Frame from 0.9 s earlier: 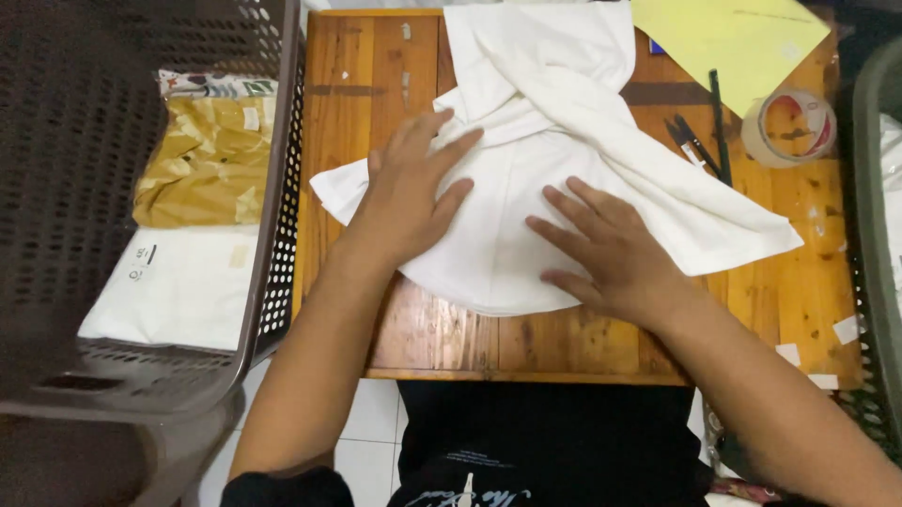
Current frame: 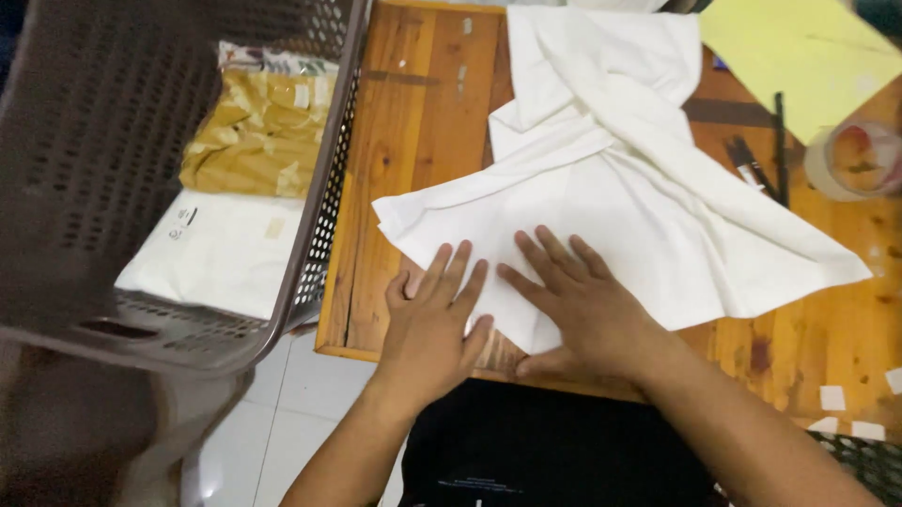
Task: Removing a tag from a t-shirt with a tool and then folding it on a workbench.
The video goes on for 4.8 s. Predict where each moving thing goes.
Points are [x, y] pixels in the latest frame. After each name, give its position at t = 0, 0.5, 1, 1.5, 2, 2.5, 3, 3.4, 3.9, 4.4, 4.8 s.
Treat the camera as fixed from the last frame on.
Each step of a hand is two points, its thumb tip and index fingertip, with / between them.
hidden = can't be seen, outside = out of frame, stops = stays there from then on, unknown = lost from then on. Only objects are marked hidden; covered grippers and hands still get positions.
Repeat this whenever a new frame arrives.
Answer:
white t-shirt: [599, 190] [594, 190] [607, 181] [607, 209] [622, 218] [616, 222] [630, 223] [624, 232] [622, 239] stops
left hand: [487, 320]/[485, 267] [475, 315]/[487, 303] [475, 301]/[488, 292] [459, 316]/[469, 305] [475, 313]/[480, 309] [468, 288]/[479, 285] [491, 269]/[502, 241] [469, 270]/[480, 262] [487, 262]/[502, 258] [486, 285]/[485, 249] [475, 274]/[477, 246]
right hand: [518, 377]/[505, 273] [544, 334]/[512, 285] [545, 340]/[523, 292] [560, 367]/[575, 359] [511, 329]/[515, 320] [560, 294]/[556, 288] [621, 298]/[615, 296] [609, 328]/[611, 288] [629, 265]/[637, 242] [670, 326]/[680, 325] [708, 261]/[744, 234]

